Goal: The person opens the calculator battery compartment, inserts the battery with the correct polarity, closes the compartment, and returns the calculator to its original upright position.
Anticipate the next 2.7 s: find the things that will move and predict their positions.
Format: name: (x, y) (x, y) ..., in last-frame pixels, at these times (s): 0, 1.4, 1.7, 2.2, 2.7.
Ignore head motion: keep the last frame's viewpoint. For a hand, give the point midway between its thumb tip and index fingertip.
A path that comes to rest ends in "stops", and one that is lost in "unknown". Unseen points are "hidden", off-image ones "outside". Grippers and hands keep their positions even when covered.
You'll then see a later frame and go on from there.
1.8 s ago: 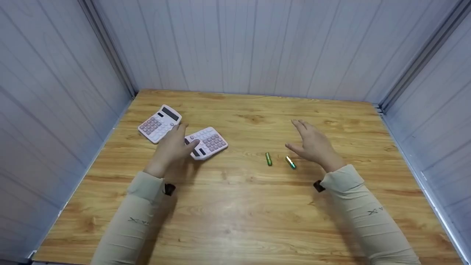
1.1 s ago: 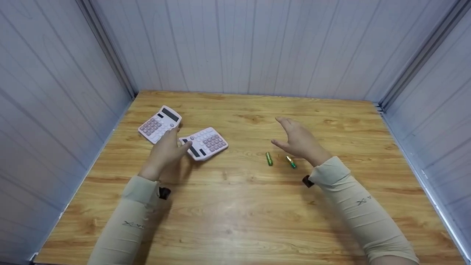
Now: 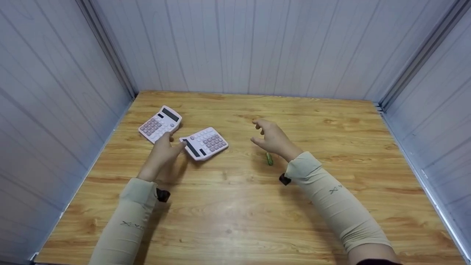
left hand: (176, 137) (184, 143) stops
right hand: (249, 129) (226, 139) (222, 140) (221, 146) (221, 147)

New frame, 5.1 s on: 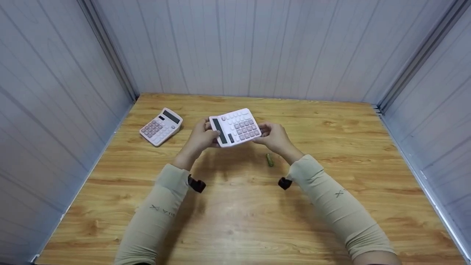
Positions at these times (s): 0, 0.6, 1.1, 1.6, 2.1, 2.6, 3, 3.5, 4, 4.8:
pink calculator: (235, 127) (247, 134) (256, 142) (260, 146) (264, 148) (268, 149) (270, 152) (274, 156) (275, 154) (270, 147)
left hand: (214, 124) (226, 129) (236, 134) (239, 137) (244, 140) (240, 140) (250, 151) (254, 160) (255, 158) (251, 145)
right hand: (252, 133) (267, 132) (274, 134) (277, 138) (281, 138) (284, 140) (283, 143) (283, 148) (285, 139) (289, 132)

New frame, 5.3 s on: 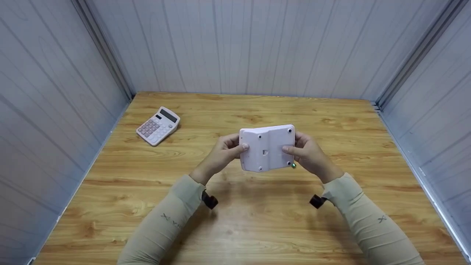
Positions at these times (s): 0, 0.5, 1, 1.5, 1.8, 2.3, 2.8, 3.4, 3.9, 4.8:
small pink battery cover: (259, 152) (258, 151) (258, 149) (260, 145) (261, 142) (258, 141) (254, 142) stops
left hand: (248, 143) (249, 142) (247, 135) (248, 136) (255, 139) (257, 137) (254, 136) (253, 138) stops

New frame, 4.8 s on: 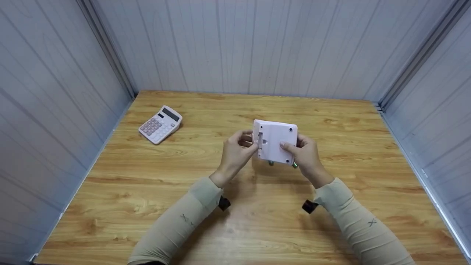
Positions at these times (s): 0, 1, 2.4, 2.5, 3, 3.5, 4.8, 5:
pink calculator: (276, 142) (286, 141) (302, 138) (302, 138) (305, 137) (307, 135) stops
small pink battery cover: (255, 139) (239, 147) hidden hidden hidden hidden (229, 159) (229, 159)
left hand: (253, 138) (238, 146) (231, 159) (233, 159) (251, 145) (262, 148) (266, 157) (266, 158)
right hand: (280, 138) (292, 138) (308, 134) (309, 134) (311, 133) (314, 131) stops

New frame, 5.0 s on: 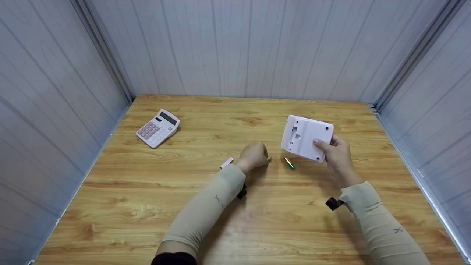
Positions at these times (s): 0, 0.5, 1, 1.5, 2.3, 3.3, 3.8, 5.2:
pink calculator: (307, 138) (306, 137) (303, 138) (299, 140) (296, 141) (293, 142) (288, 142) (284, 142)
green and gold battery: (268, 158) (264, 149) (264, 143) (263, 142) (255, 142) (263, 144) (266, 143) (268, 139)
left hand: (264, 160) (264, 153) (265, 145) (263, 143) (254, 141) (263, 142) (266, 143) (268, 140)
right hand: (313, 135) (313, 134) (309, 135) (305, 137) (301, 138) (299, 139) (294, 139) (289, 138)

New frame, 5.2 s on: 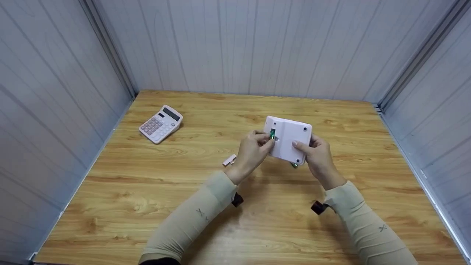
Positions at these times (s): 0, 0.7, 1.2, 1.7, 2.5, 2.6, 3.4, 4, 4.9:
small pink battery cover: (230, 160) (230, 160) (230, 160) (230, 160) (230, 160) (230, 160) (232, 158) (235, 157) (247, 138)
left hand: (271, 137) (268, 137) (265, 134) (265, 138) (253, 141) (251, 144) (234, 161) (229, 158) (248, 139)

